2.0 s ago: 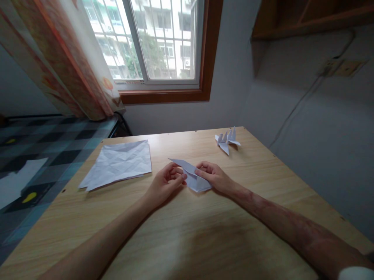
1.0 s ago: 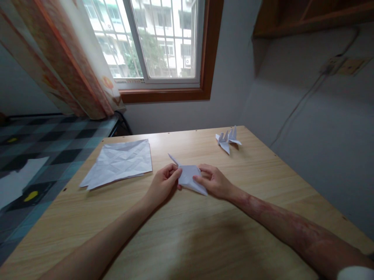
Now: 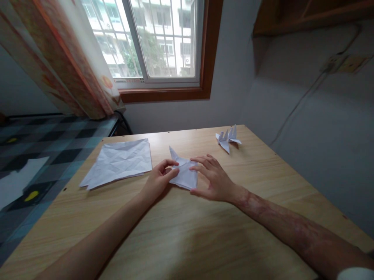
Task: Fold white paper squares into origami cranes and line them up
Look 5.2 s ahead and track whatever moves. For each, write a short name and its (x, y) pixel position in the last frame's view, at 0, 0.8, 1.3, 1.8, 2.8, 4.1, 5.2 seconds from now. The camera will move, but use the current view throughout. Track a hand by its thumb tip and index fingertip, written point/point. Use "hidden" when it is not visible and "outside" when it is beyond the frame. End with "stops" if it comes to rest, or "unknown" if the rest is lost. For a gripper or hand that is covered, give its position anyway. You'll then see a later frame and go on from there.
partly folded white paper crane: (185, 173) (187, 174) (188, 182) (194, 183) (198, 184) (192, 182) (189, 180)
left hand: (181, 169)/(178, 167) (178, 166)/(180, 166) (182, 175)/(175, 176) (189, 177)/(185, 166) (196, 199)/(198, 185) (186, 179)/(184, 179) (180, 176)/(178, 178)
right hand: (191, 192)/(189, 171) (191, 194)/(189, 180) (194, 178)/(192, 162) (194, 179)/(191, 168) (198, 175)/(195, 170) (196, 175)/(195, 173) (196, 178)/(196, 174)

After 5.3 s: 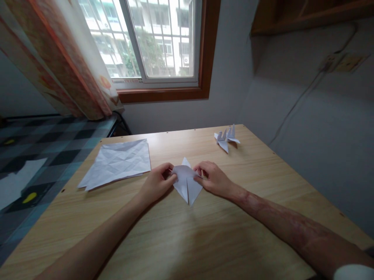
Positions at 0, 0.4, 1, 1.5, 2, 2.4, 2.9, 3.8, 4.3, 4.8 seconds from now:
left hand: (177, 176)/(177, 177) (180, 180)/(180, 183) (179, 173)/(178, 181) (181, 180)/(184, 181) (181, 173)/(181, 176) (179, 170)/(178, 173) (181, 175)/(179, 177) (184, 180)/(184, 177) (186, 178)/(181, 176) (185, 173)/(184, 180)
right hand: (194, 178)/(194, 174) (192, 176)/(202, 181) (195, 175)/(201, 180) (196, 173)/(198, 178) (197, 174)/(195, 179) (196, 182)/(193, 178) (191, 182)/(189, 179) (192, 177)/(190, 179) (193, 177)/(194, 174) (193, 173)/(193, 172)

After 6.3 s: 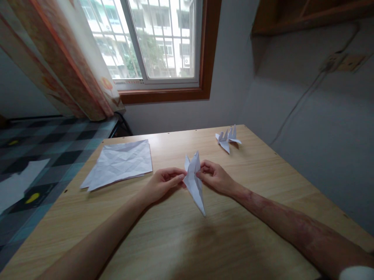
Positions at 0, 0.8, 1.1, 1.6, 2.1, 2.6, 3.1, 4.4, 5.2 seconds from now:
partly folded white paper crane: (193, 180) (188, 185) (187, 187) (186, 193) (184, 190) (187, 190) (186, 187) (191, 184) (190, 166)
left hand: (186, 177)/(188, 177) (188, 178)/(188, 176) (187, 178)/(184, 175) (187, 189)/(187, 190) (185, 201)/(189, 193) (187, 193)/(190, 195) (183, 193)/(188, 193) (187, 184)/(186, 185) (188, 171)/(182, 174)
right hand: (194, 174)/(196, 174) (197, 177)/(194, 163) (197, 177)/(195, 171) (197, 189)/(191, 188) (193, 193)/(194, 193) (194, 187)/(191, 183) (193, 190)/(192, 187) (196, 182)/(196, 184) (192, 173)/(194, 173)

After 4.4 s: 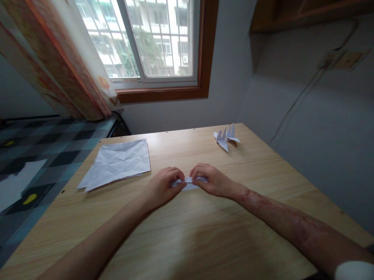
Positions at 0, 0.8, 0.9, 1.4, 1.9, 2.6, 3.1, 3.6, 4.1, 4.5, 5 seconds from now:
partly folded white paper crane: (189, 183) (188, 165) (191, 165) (188, 172) (186, 176) (188, 180) (196, 185) (188, 175) (192, 173) (189, 181) (191, 175)
left hand: (185, 183)/(184, 184) (185, 170)/(180, 173) (189, 173)/(185, 175) (189, 173)/(184, 172) (186, 172)/(182, 176) (186, 171)/(184, 180) (191, 178)/(181, 175) (185, 172)/(184, 167) (188, 177)/(190, 176) stops
right hand: (195, 181)/(194, 183) (190, 172)/(192, 172) (188, 174)/(189, 173) (191, 173)/(194, 168) (192, 177)/(189, 167) (191, 182)/(187, 179) (191, 175)/(197, 169) (189, 181)/(187, 168) (191, 175)/(194, 176) (189, 179)/(192, 179) (191, 174)/(195, 168)

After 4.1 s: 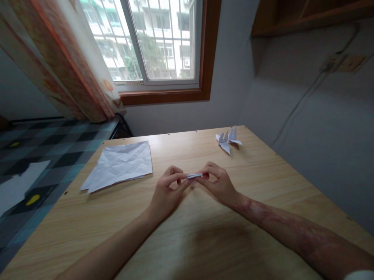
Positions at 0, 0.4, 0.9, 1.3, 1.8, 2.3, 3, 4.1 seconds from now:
partly folded white paper crane: (195, 176) (192, 184) (193, 178) (190, 177) (188, 179) (189, 171) (194, 169) (194, 171)
left hand: (191, 179)/(193, 179) (192, 178)/(193, 180) (193, 180)/(193, 180) (192, 178)/(191, 176) (188, 174)/(193, 176) (194, 181)/(195, 176) (195, 182)/(198, 180) (193, 183)/(197, 187)
right hand: (194, 178)/(196, 179) (191, 182)/(194, 182) (194, 177)/(197, 170) (197, 180)/(191, 169) (193, 179)/(193, 174) (194, 176)/(197, 177) (195, 176)/(195, 183) (199, 171)/(202, 163)

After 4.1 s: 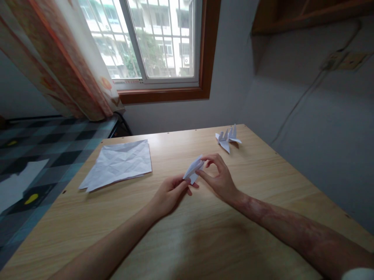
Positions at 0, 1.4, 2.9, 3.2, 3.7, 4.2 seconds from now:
left hand: (192, 181)/(197, 186) (192, 179)/(194, 183) (193, 179)/(193, 180) (193, 181)/(191, 183) (194, 180)/(189, 176) (194, 180)/(192, 182)
right hand: (198, 169)/(201, 162) (195, 182)/(197, 181) (194, 174)/(198, 169) (193, 176)/(193, 176) (193, 180)/(196, 163) (195, 178)/(196, 168)

